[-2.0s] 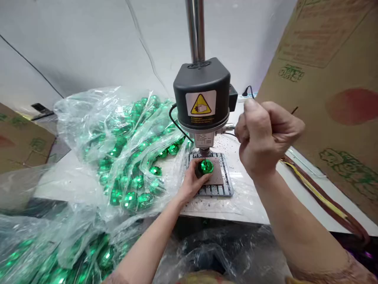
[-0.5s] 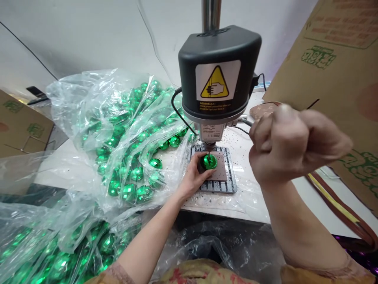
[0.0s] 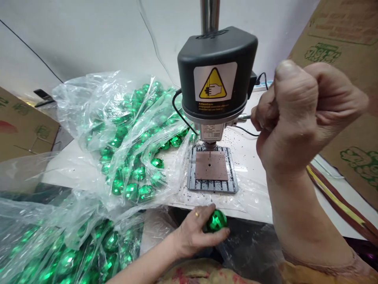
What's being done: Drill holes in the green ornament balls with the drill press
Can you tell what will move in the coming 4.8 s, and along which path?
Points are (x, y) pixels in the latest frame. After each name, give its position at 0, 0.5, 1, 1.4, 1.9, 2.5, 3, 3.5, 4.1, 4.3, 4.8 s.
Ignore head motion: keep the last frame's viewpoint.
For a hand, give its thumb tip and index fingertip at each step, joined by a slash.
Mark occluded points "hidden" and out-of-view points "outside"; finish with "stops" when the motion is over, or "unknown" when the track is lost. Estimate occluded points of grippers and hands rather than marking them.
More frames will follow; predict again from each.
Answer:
drill press feed lever: (247, 118) (247, 117) (251, 115) (252, 116) (256, 115) (254, 116) (256, 116) (252, 120) stops
green ornament ball: hidden hidden (177, 140) (198, 159) (206, 157) (208, 159) stops
left hand: (215, 233)/(227, 232) (177, 155)/(182, 150) (181, 142)/(180, 135) (201, 157)/(197, 149) (211, 160)/(203, 149) (214, 166)/(206, 152) (215, 167)/(208, 154) stops
right hand: (280, 70)/(292, 120) (281, 71)/(284, 122) (284, 66)/(288, 124) (281, 67)/(285, 123) (282, 62)/(284, 124) (279, 69)/(286, 125) (281, 57)/(280, 117) (276, 106)/(274, 151) (263, 131)/(274, 161) (262, 134)/(273, 164) (267, 130)/(275, 163)

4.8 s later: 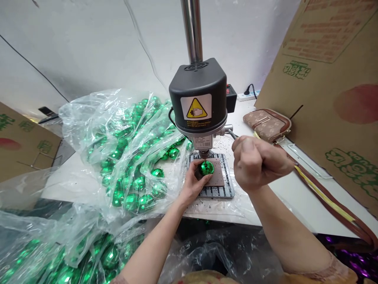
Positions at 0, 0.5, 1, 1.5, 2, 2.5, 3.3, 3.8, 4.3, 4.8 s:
green ornament ball: (206, 169) (218, 225) hidden hidden hidden hidden hidden hidden hidden hidden
green ornament ball: (174, 153) (174, 153) (174, 153) (177, 152) (200, 166) (206, 165) (207, 168) stops
left hand: (212, 174)/(204, 162) (224, 237)/(224, 220) (179, 174)/(185, 169) (181, 155)/(173, 147) (201, 168)/(194, 162) (204, 169)/(199, 156) (210, 175)/(204, 162) stops
right hand: (243, 141)/(255, 167) (242, 93)/(253, 132) (243, 96)/(253, 136) (244, 99)/(252, 138) (243, 99)/(252, 138) (244, 97)/(250, 138) (246, 115)/(252, 152) (246, 134)/(255, 162) (240, 145)/(256, 169) (236, 155)/(253, 175)

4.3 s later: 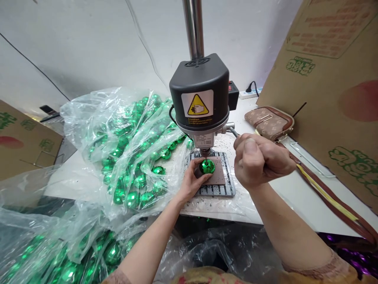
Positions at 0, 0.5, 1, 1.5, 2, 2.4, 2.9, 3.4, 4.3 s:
green ornament ball: (207, 166) (207, 167) (214, 201) hidden hidden hidden hidden hidden hidden
green ornament ball: hidden hidden hidden hidden (172, 149) (193, 163) (201, 164) (205, 168) (207, 166)
left hand: (211, 174)/(204, 160) (212, 174)/(205, 161) (219, 210)/(215, 195) (179, 175)/(187, 168) (177, 153)/(175, 143) (196, 162)/(191, 156) (203, 166)/(198, 157) (209, 171)/(205, 159) (211, 170)/(206, 159)
right hand: (243, 143)/(258, 168) (238, 153)/(255, 174) (246, 89)/(254, 132) (248, 97)/(257, 138) (250, 99)/(252, 138) (250, 98)/(252, 138) (249, 97)/(254, 139) (252, 98)/(251, 139) (249, 100)/(250, 139)

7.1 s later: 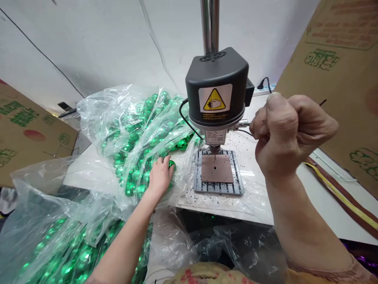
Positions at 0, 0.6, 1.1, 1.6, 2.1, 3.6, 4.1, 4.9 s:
drill press feed lever: (247, 124) (251, 123) (255, 121) (255, 121) (254, 122) (249, 125) (251, 122) (248, 122)
green ornament ball: (170, 165) (213, 168) (214, 163) (219, 162) (219, 162) (216, 163) (222, 230) hidden
left hand: (173, 164)/(173, 157) (212, 172)/(209, 159) (214, 162)/(211, 156) (220, 166)/(214, 155) (219, 167)/(215, 156) (220, 166)/(215, 156) (226, 249)/(229, 236) (187, 146)/(185, 137)
right hand: (268, 96)/(280, 137) (272, 100)/(279, 140) (272, 99)/(277, 140) (271, 93)/(272, 136) (267, 114)/(272, 150) (260, 123)/(265, 155) (272, 89)/(272, 130) (270, 93)/(273, 135)

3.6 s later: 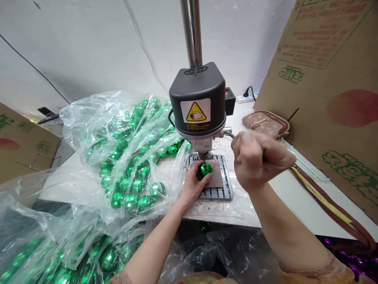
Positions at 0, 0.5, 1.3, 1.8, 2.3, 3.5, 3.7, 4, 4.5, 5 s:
green ornament ball: (205, 170) (213, 239) hidden hidden hidden hidden hidden hidden hidden hidden
green ornament ball: (172, 150) (172, 150) (173, 149) (196, 169) (204, 169) (206, 169) (206, 169) (206, 169) (213, 226) hidden
left hand: (211, 172)/(206, 162) (218, 258)/(222, 244) (178, 152)/(177, 144) (198, 172)/(194, 162) (207, 173)/(205, 162) (211, 174)/(204, 163) (211, 174)/(204, 163) (211, 175)/(204, 163) (221, 239)/(217, 218) (180, 180)/(187, 174)
right hand: (239, 134)/(246, 162) (243, 106)/(249, 140) (244, 108)/(250, 145) (243, 109)/(250, 144) (246, 108)/(247, 145) (239, 145)/(254, 170) (239, 149)/(257, 173) (235, 155)/(252, 176) (242, 111)/(258, 148) (244, 112)/(254, 148)

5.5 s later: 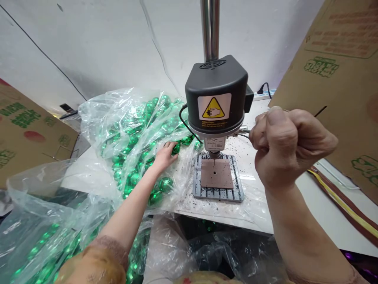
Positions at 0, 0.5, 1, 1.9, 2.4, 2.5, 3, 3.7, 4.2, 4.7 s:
drill press feed lever: (246, 133) (250, 131) (255, 130) (251, 131) (249, 134) (249, 134) (249, 137) (251, 132) (248, 133) (246, 130)
green ornament ball: (174, 148) (208, 173) (213, 167) (218, 168) (217, 168) (218, 168) (218, 168) (222, 198) hidden hidden
left hand: (177, 154)/(179, 145) (209, 179)/(206, 164) (216, 173)/(210, 161) (220, 175)/(213, 162) (220, 174)/(214, 162) (220, 174)/(214, 162) (220, 174)/(213, 162) (225, 207)/(217, 192) (198, 193)/(203, 188) (191, 142)/(193, 137)
right hand: (268, 112)/(276, 151) (272, 114)/(274, 153) (271, 113)/(269, 150) (267, 122)/(268, 157) (260, 143)/(272, 172) (258, 145)/(272, 172) (256, 153)/(272, 177) (267, 107)/(277, 148) (269, 111)/(275, 149) (268, 112)/(273, 150)

